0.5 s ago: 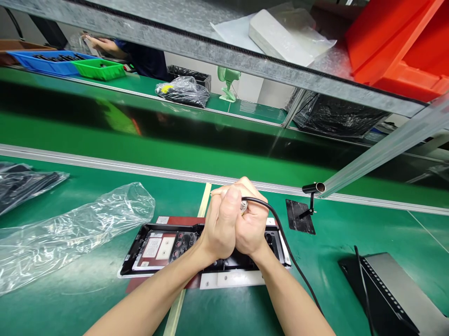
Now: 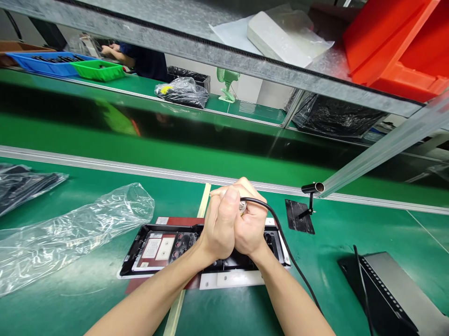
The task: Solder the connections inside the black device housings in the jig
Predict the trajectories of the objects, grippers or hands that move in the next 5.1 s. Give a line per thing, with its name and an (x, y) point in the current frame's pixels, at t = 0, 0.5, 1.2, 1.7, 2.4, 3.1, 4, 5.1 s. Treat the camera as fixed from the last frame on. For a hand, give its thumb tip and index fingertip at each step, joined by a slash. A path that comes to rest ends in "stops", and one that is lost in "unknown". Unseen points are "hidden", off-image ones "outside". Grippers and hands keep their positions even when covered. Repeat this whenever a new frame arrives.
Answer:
left hand: (232, 189)/(257, 206) (233, 188)/(259, 207) (232, 188)/(255, 207) (231, 189)/(253, 208) (230, 191)/(251, 207) (231, 187)/(249, 216) (230, 189)/(239, 217) (229, 189)/(257, 209)

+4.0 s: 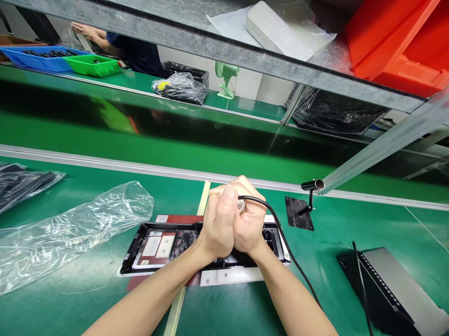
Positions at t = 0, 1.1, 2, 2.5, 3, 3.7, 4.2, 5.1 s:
yellow-handled soldering iron: (240, 209) (239, 210) (240, 210) (243, 209) (229, 214) (223, 221) (221, 223) (218, 224)
left hand: (229, 187)/(239, 215) (229, 186)/(258, 206) (230, 187)/(255, 209) (233, 189)/(250, 215) (199, 193)/(213, 214) (211, 236)/(200, 248) stops
right hand: (220, 197)/(214, 200) (220, 198)/(214, 202) (220, 198)/(214, 200) (228, 195)/(212, 185) (231, 190)/(216, 191) (236, 189)/(234, 212) (233, 189)/(231, 213) (231, 191)/(229, 216)

